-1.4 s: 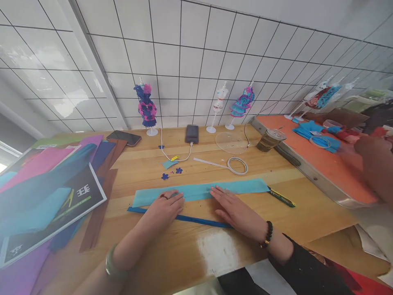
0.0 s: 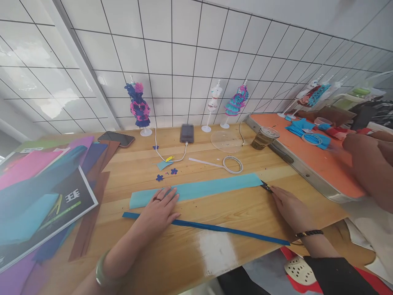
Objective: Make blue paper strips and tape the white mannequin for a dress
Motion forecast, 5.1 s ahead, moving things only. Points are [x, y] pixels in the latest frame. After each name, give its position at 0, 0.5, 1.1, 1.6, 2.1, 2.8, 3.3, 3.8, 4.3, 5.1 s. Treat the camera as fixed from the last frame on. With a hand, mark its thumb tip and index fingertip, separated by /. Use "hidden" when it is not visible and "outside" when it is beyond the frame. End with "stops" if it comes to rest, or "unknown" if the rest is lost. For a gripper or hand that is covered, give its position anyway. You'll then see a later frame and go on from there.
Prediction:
narrow dark blue paper strip: [204, 226] [204, 226] [204, 226] [204, 226] [204, 226] [205, 226] [205, 216] [208, 209] stops
black and yellow snips: [269, 188] [282, 187] stops
left hand: [179, 213]/[180, 197] [178, 213]/[180, 197] [179, 214]/[180, 196] [178, 214]/[180, 196] [178, 214]/[179, 195] [178, 215]/[178, 195] [180, 215]/[182, 204] [174, 213]/[183, 209] [179, 223]/[183, 213] [177, 218]/[178, 205]
right hand: [274, 196]/[270, 189] [246, 176]/[241, 172] [232, 168]/[230, 167] [230, 206]/[227, 187] [237, 195]/[236, 179] [223, 237]/[219, 224] [225, 216]/[221, 220] [232, 210]/[226, 203] [240, 200]/[236, 197] [229, 166]/[230, 168]

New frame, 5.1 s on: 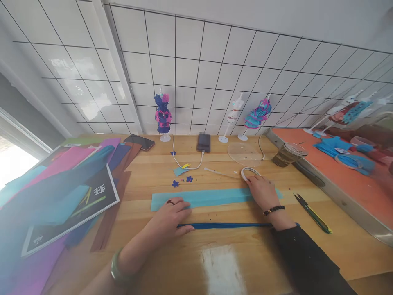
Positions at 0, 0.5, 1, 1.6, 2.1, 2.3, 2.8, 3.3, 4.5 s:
wide light blue paper strip: [215, 197] [215, 197] [215, 197] [215, 197] [215, 197] [215, 197] [215, 197] [215, 197] [191, 190]
white tape roll: [251, 174] [257, 174] [251, 185] [250, 188] [253, 189] [252, 189] [261, 188] [267, 191] [246, 195]
left hand: [192, 228]/[193, 214] [189, 212]/[190, 200] [185, 210]/[186, 205] [178, 211]/[188, 202] [178, 211]/[183, 196] [179, 210]/[181, 192] [169, 204]/[174, 184] [188, 217]/[190, 200] [191, 221]/[192, 204]
right hand: [248, 180]/[248, 183] [252, 192]/[251, 190] [246, 202]/[246, 200] [245, 205]/[244, 203] [247, 206]/[246, 205] [246, 205]/[245, 204] [251, 204]/[253, 204] [256, 206]/[259, 206] [246, 214]/[247, 212]

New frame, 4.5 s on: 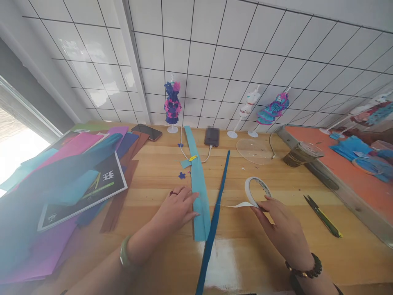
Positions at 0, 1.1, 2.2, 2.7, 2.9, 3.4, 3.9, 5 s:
wide light blue paper strip: [198, 182] [198, 178] [207, 179] [229, 183] [234, 187] [215, 193] [217, 193] [221, 194]
narrow dark blue paper strip: [216, 217] [216, 217] [216, 217] [247, 216] [253, 219] [250, 232] [264, 234] [276, 254]
white tape roll: [258, 192] [323, 220] [316, 217] stops
left hand: [198, 213]/[199, 196] [196, 216]/[203, 198] [196, 224]/[198, 211] [184, 212]/[194, 209] [180, 207]/[186, 207] [188, 209]/[190, 203] [189, 208]/[190, 202] [190, 206]/[193, 188]
right hand: [255, 211]/[256, 209] [273, 197]/[271, 192] [214, 155]/[213, 158] [241, 177]/[245, 183] [252, 183]/[257, 196] [247, 192]/[249, 193] [259, 210]/[261, 205] [269, 216]/[270, 209]

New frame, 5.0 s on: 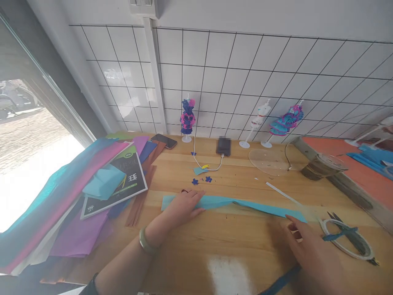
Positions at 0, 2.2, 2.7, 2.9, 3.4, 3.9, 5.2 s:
wide light blue paper strip: [233, 203] [238, 212] [238, 212] [238, 212] [231, 212] [228, 216] [224, 204]
narrow dark blue paper strip: [295, 270] [281, 267] stops
black and green booklet: [118, 180] hidden hidden [85, 180] [97, 177] stops

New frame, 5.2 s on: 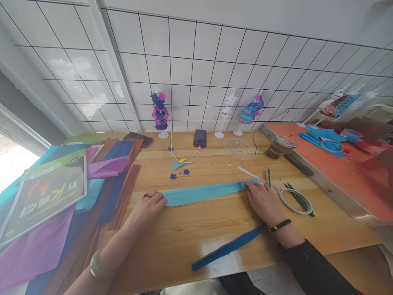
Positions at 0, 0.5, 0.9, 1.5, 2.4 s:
narrow dark blue paper strip: [248, 237] [248, 237] [237, 243] [239, 222] [232, 215]
left hand: [158, 203]/[166, 204] [154, 204]/[166, 202] [158, 208]/[168, 200] [153, 196]/[157, 190] [152, 196]/[155, 188]
right hand: [250, 192]/[244, 185] [251, 193]/[239, 183] [230, 228]/[223, 223] [202, 229]/[202, 233] [221, 195]/[216, 190]

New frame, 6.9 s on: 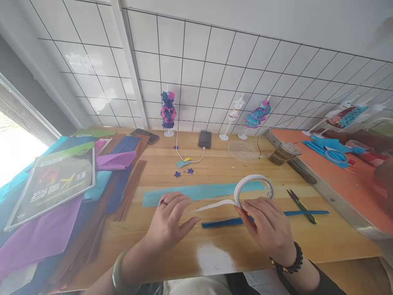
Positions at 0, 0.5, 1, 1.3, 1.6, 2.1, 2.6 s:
white tape roll: [254, 193] [256, 197] [263, 197] [265, 198] [267, 197] [260, 198] [251, 198]
left hand: [192, 214]/[192, 204] [182, 213]/[190, 207] [170, 212]/[175, 208] [168, 214]/[175, 213] [180, 222]/[181, 215] [173, 218]/[180, 219] [167, 213]/[174, 210]
right hand: [241, 210]/[240, 208] [244, 213]/[242, 212] [250, 212]/[249, 211] [251, 213]/[251, 212] [251, 213]/[252, 213] [249, 217]/[249, 215] [246, 218]/[242, 211]

